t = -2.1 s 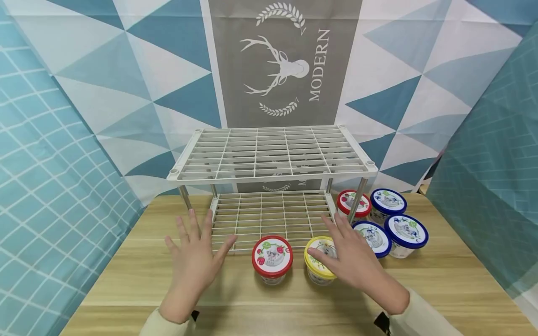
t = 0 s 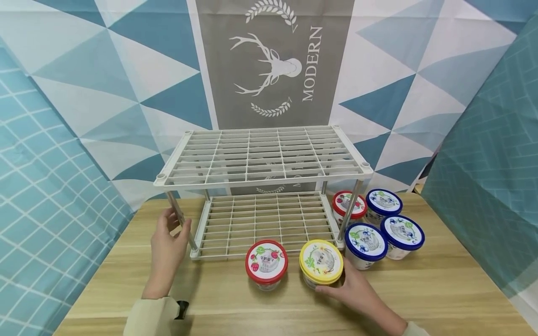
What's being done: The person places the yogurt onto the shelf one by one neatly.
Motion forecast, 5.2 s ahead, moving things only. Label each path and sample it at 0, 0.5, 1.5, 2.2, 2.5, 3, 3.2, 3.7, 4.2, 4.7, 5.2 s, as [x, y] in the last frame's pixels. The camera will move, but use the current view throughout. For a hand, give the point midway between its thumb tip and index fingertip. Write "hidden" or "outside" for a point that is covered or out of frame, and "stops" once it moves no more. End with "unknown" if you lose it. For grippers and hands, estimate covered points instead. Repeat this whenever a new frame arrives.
yogurt cup with yellow lid: [320, 263] [320, 263] [321, 261] [320, 259] [321, 255] [323, 245] [323, 242] [322, 235] [316, 226] [307, 212] [298, 205]
right hand: [322, 271] [319, 271] [317, 267] [317, 265] [318, 260] [321, 250] [320, 246] [318, 238] [313, 229] [302, 219] [291, 209]

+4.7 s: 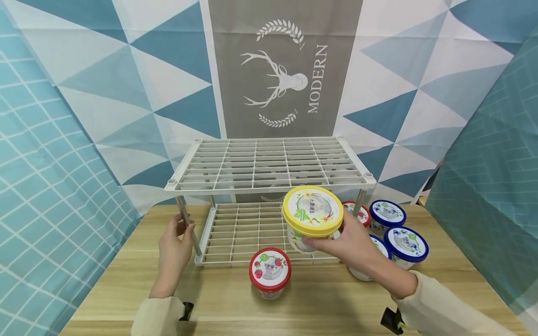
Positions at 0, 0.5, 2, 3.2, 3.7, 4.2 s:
yogurt cup with yellow lid: [312, 217] [303, 209] [279, 178] [240, 157] [223, 156] [216, 156]
right hand: [306, 224] [296, 214] [272, 182] [231, 158] [214, 155] [207, 154]

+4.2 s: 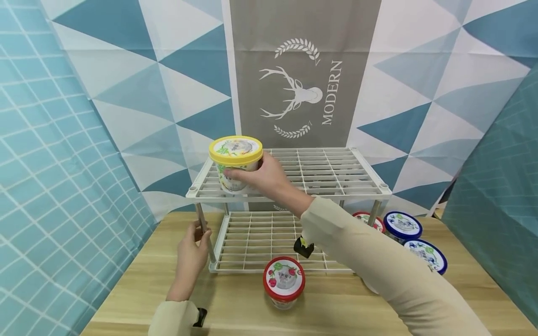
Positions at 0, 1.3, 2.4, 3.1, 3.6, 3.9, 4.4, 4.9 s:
yogurt cup with yellow lid: [236, 163] [226, 163] stops
right hand: [227, 161] [217, 160] [216, 160] [219, 163] [238, 162] [252, 166] [268, 173] [287, 186]

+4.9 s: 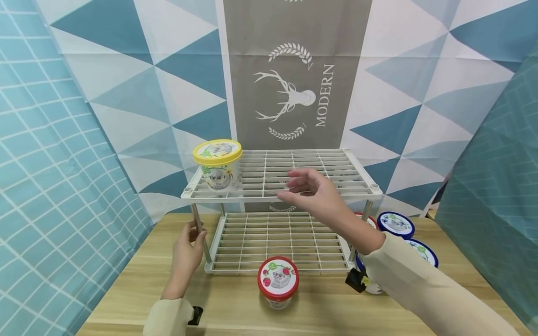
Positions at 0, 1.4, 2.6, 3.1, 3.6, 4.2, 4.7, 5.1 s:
right hand: [279, 186] [307, 250] [299, 277] [293, 281] [287, 285] [282, 286] [278, 284] [276, 284]

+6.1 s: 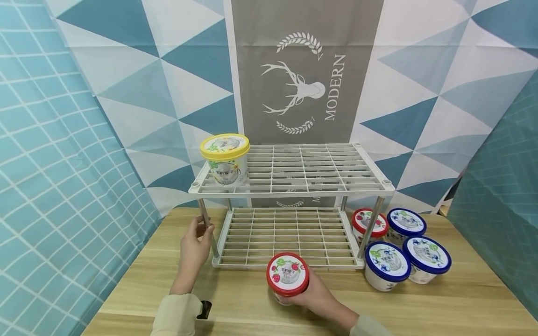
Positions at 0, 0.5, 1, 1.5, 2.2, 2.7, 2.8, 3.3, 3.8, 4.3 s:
yogurt cup with red lid: [288, 278] [288, 277] [292, 272] [296, 267] [301, 261] [301, 254] [302, 253] [302, 249] [304, 243] [305, 239]
right hand: [281, 282] [283, 282] [289, 276] [293, 272] [298, 264] [298, 258] [298, 257] [298, 252] [299, 247] [301, 243]

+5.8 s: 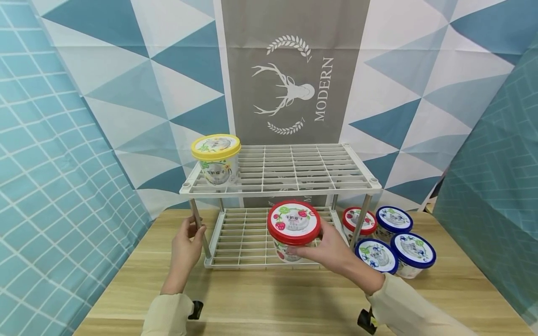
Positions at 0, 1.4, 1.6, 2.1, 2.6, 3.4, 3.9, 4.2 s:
yogurt cup with red lid: [293, 231] [292, 208] [292, 206] [291, 199] [291, 189] [288, 180] [285, 175] [284, 172]
right hand: [291, 234] [291, 212] [291, 210] [289, 202] [289, 192] [287, 180] [282, 176] [281, 173]

